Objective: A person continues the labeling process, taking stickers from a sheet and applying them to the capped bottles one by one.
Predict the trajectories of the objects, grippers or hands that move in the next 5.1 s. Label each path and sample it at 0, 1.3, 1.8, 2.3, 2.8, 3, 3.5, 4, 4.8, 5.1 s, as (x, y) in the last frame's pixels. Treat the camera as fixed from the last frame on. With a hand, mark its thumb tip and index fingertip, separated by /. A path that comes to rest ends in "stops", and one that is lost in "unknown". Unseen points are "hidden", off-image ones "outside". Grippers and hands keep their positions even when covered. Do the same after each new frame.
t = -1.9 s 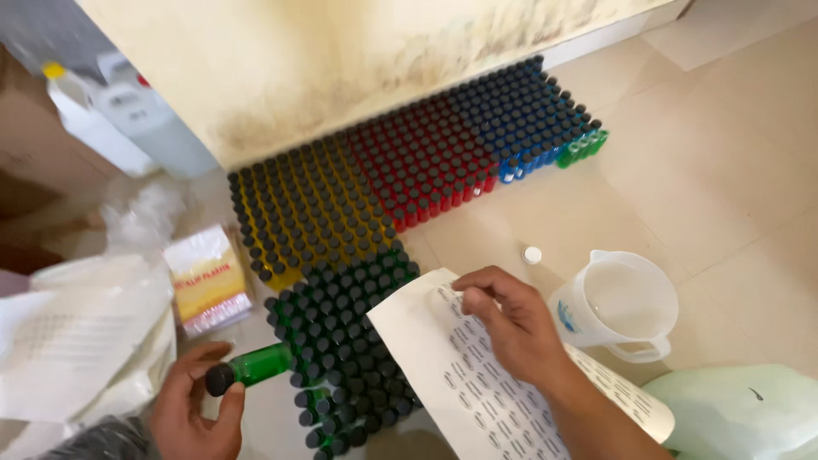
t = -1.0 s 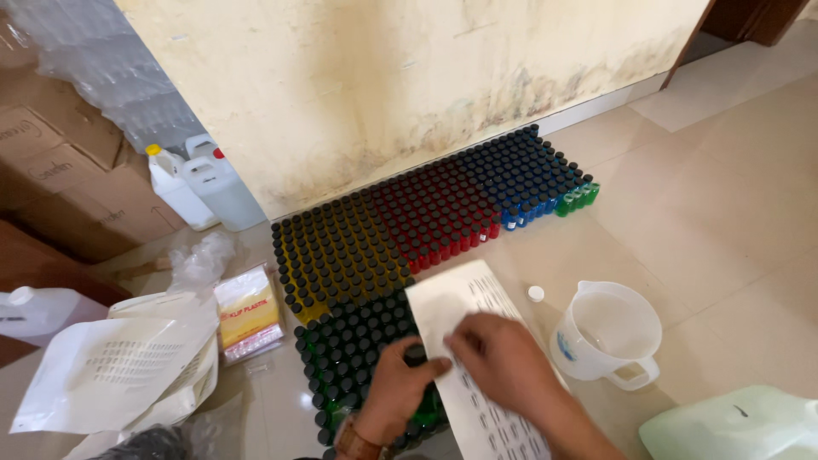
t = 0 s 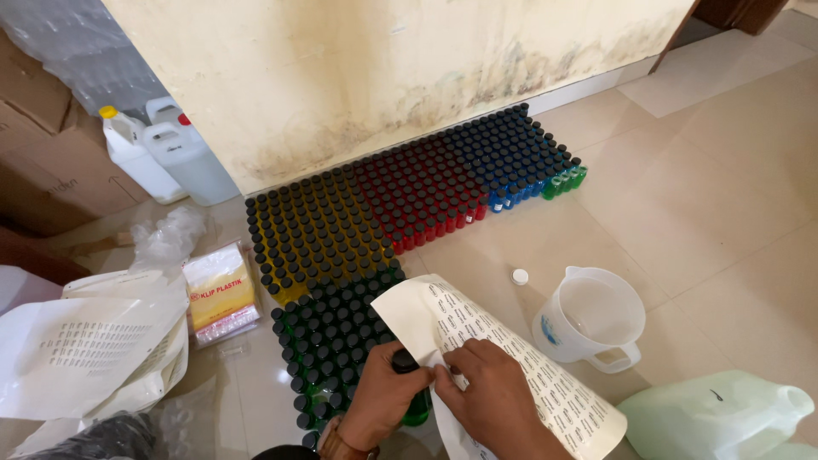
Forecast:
white sticker sheet: (492, 351) (478, 372) (468, 375) (454, 369) (443, 367) (447, 368) (444, 371) (447, 370) (453, 370) (454, 372)
small green bottle with black cap: (413, 390) (410, 380) (410, 377) (365, 319) (356, 305) (362, 301) (363, 308) (372, 301) stops
small white label sticker: hidden (492, 322) (412, 293) (407, 300) (392, 310) (394, 314) (386, 313) (391, 313) (385, 311) (385, 311)
left hand: (439, 367)/(445, 356) (426, 366)/(438, 346) (424, 363)/(433, 343) (360, 308)/(336, 276) (324, 292)/(350, 265) (342, 299)/(359, 275) (343, 298)/(370, 287) (362, 304)/(364, 270) (356, 299)/(364, 275) (356, 299)/(365, 273)
right hand: (439, 366)/(447, 368) (470, 329)/(474, 338) (420, 293)/(416, 293) (402, 302)/(404, 285) (397, 310)/(396, 307) (397, 308)/(397, 303) (395, 311)/(394, 307) (396, 309)/(396, 301) (386, 310)/(392, 268) (385, 310)/(398, 265)

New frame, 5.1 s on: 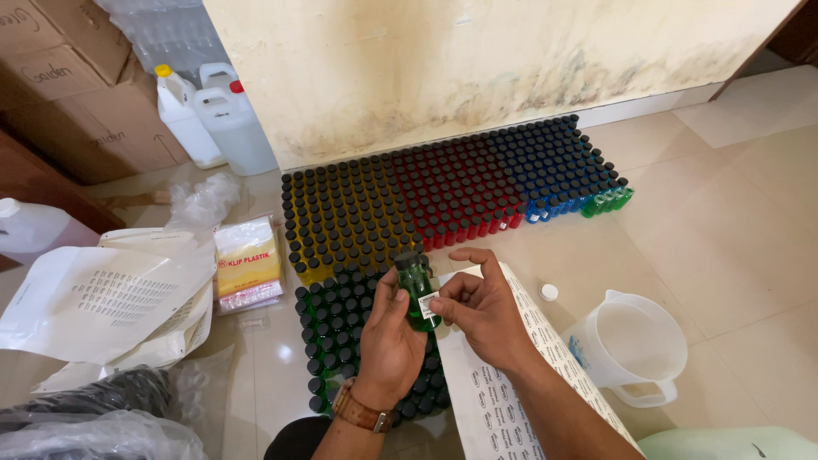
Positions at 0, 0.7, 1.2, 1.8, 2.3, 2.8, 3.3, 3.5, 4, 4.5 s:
white sticker sheet: (496, 379) (494, 381) (496, 382) (498, 382) (507, 384) (510, 376) (478, 341) (466, 333) (468, 337) (468, 317)
small green bottle with black cap: (417, 293) (418, 293) (418, 295) (422, 302) (409, 305) (337, 310) (331, 368) (332, 371) hidden hidden
small white label sticker: (429, 305) (428, 304) (427, 304) (424, 316) (413, 320) hidden hidden hidden hidden hidden
left hand: (400, 289)/(410, 264) (401, 290)/(409, 264) (400, 291)/(412, 267) (402, 294)/(419, 276) (411, 313)/(409, 280) (347, 329)/(341, 289) (334, 377)/(338, 358) (330, 381)/(336, 359) (324, 381)/(336, 378) (360, 375)/(343, 372)
right hand: (430, 305)/(448, 260) (428, 304)/(448, 264) (422, 308)/(435, 278) (429, 306)/(447, 291) (430, 325)/(436, 289) (459, 312)/(461, 279) (473, 313)/(472, 289) (470, 315)/(467, 290) (470, 318)/(466, 294) (498, 280)/(494, 278)

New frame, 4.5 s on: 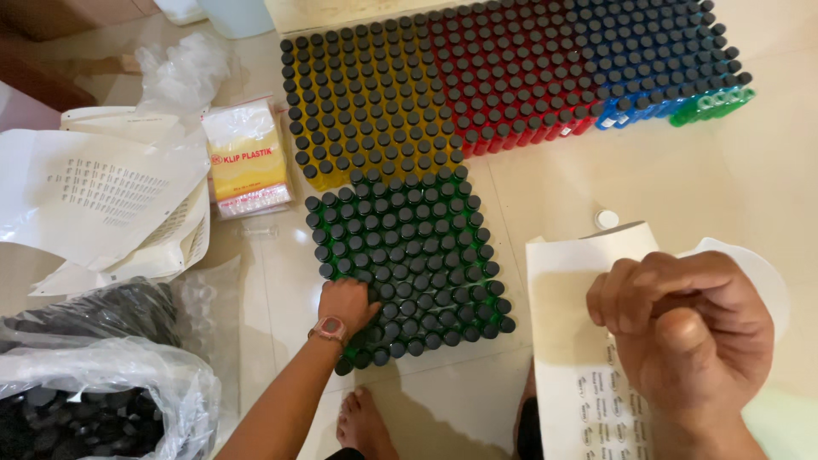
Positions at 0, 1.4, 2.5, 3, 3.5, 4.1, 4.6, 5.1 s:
white sticker sheet: (591, 364) (634, 422) (611, 414) (604, 429) (610, 423) (652, 456) (632, 444) outside
small green bottle with black cap: hidden (504, 396) (512, 415) (507, 410) (502, 411) (500, 394) (453, 259) (504, 274)
small white label sticker: hidden hidden hidden hidden (687, 367) (642, 280) (609, 277) (603, 330)
left hand: (379, 305)/(361, 299) (557, 342)/(564, 326) (569, 361)/(577, 337) (562, 368)/(569, 368) (560, 373)/(571, 357) (554, 371)/(553, 315) (417, 240)/(433, 196) (479, 276)/(510, 215)
right hand: (675, 323)/(643, 295) (681, 305)/(685, 343) (577, 377)/(591, 366) (579, 364)/(585, 378) (647, 355)/(644, 367) (644, 280)/(670, 274) (607, 277)/(629, 253) (618, 322)/(631, 311)

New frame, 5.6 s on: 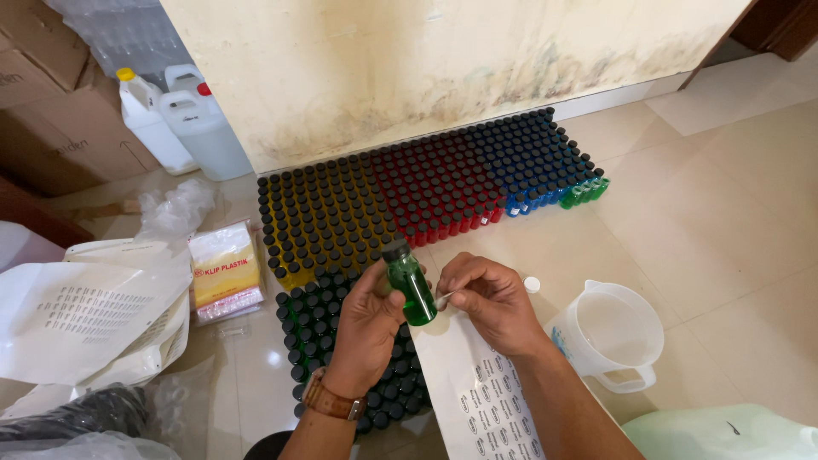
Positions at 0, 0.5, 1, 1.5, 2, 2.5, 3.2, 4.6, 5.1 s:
white sticker sheet: (483, 383) (481, 384) (482, 385) (483, 387) (482, 389) (482, 391) (480, 393) (484, 339) (512, 344)
small green bottle with black cap: (409, 284) (415, 281) (418, 283) (416, 283) (415, 282) (416, 282) (417, 286) (336, 351) (336, 368)
small white label sticker: (442, 302) (434, 301) (428, 301) (427, 299) (427, 298) (426, 297) (425, 307) hidden hidden
left hand: (400, 293)/(404, 257) (403, 288)/(411, 251) (407, 290)/(413, 254) (407, 290)/(410, 250) (408, 290)/(410, 251) (403, 291)/(416, 256) (412, 302)/(420, 267) (329, 377)/(338, 355) (330, 388)/(340, 369)
right hand: (451, 297)/(450, 291) (438, 300)/(452, 253) (431, 302)/(449, 249) (428, 300)/(448, 252) (427, 298)/(448, 254) (424, 302)/(449, 257) (429, 300)/(433, 277) (490, 284)/(484, 275) (546, 316)/(529, 298)

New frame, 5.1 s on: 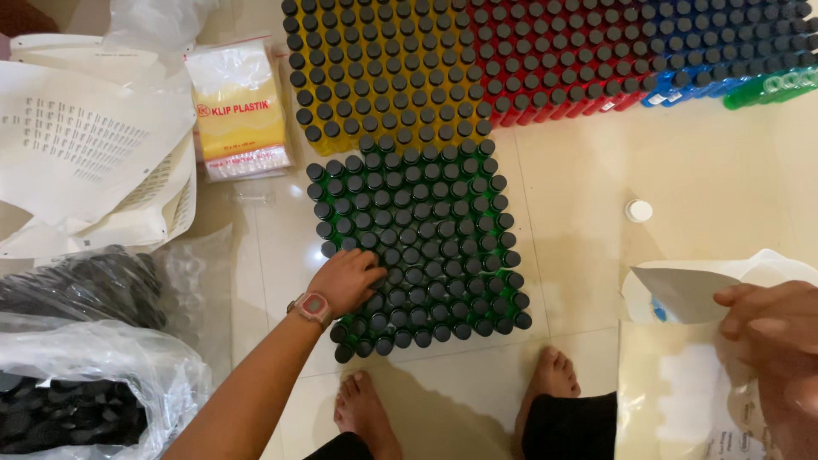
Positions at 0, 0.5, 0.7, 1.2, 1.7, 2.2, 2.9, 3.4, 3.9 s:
white sticker sheet: (697, 390) (697, 401) (701, 417) outside outside outside outside outside outside
small green bottle with black cap: hidden hidden hidden (401, 272) (528, 310) (562, 355) (546, 363) (558, 373) (577, 384)
left hand: (368, 292)/(383, 274) (393, 288)/(376, 278) (409, 285)/(386, 277) (414, 273)/(396, 262) (521, 286)/(555, 287) (625, 360)/(634, 321) (618, 329)/(630, 296) (626, 355)/(649, 311) (629, 371)/(676, 331)
right hand: (803, 386)/(760, 328) (807, 379)/(744, 322) (802, 376)/(737, 317) outside/(774, 294) outside outside (675, 395)/(691, 371) (691, 373)/(696, 363) (726, 372)/(707, 370)

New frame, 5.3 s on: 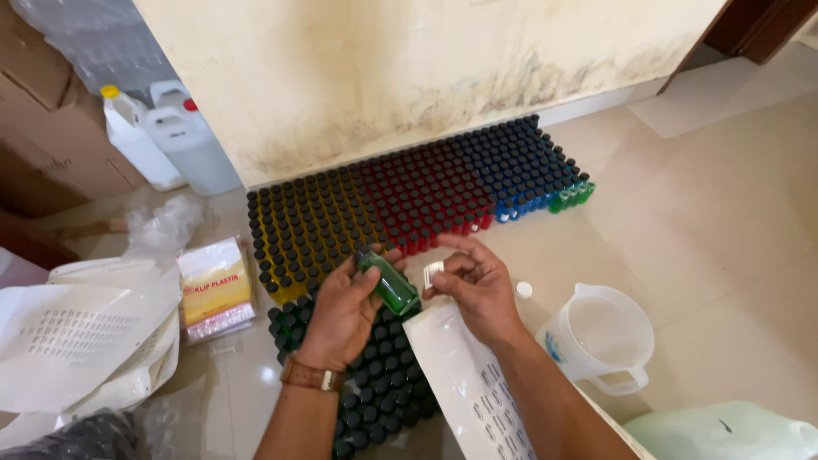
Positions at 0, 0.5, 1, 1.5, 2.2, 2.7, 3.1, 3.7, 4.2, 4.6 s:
small green bottle with black cap: (389, 282) (388, 286) (394, 287) (401, 286) (401, 287) (402, 289) (401, 291) (414, 279) (418, 273) (410, 273)
small white label sticker: (433, 273) (427, 299) (418, 304) (412, 303) (410, 302) (412, 303) (409, 305) (416, 297) (424, 289) (419, 288)
left hand: (376, 270)/(380, 246) (364, 260)/(385, 235) (374, 266)/(393, 250) (382, 270)/(403, 250) (386, 272)/(404, 251) (386, 272)/(405, 253) (382, 273)/(400, 251) (388, 277)/(418, 253) (418, 286)/(414, 242) (412, 289)/(393, 248)
right hand: (432, 277)/(439, 244) (433, 290)/(429, 285) (422, 302)/(423, 297) (414, 305)/(420, 261) (412, 305)/(429, 259) (410, 305)/(427, 264) (405, 308)/(427, 266) (417, 295)/(426, 255) (432, 281)/(429, 254) (442, 272)/(430, 255)

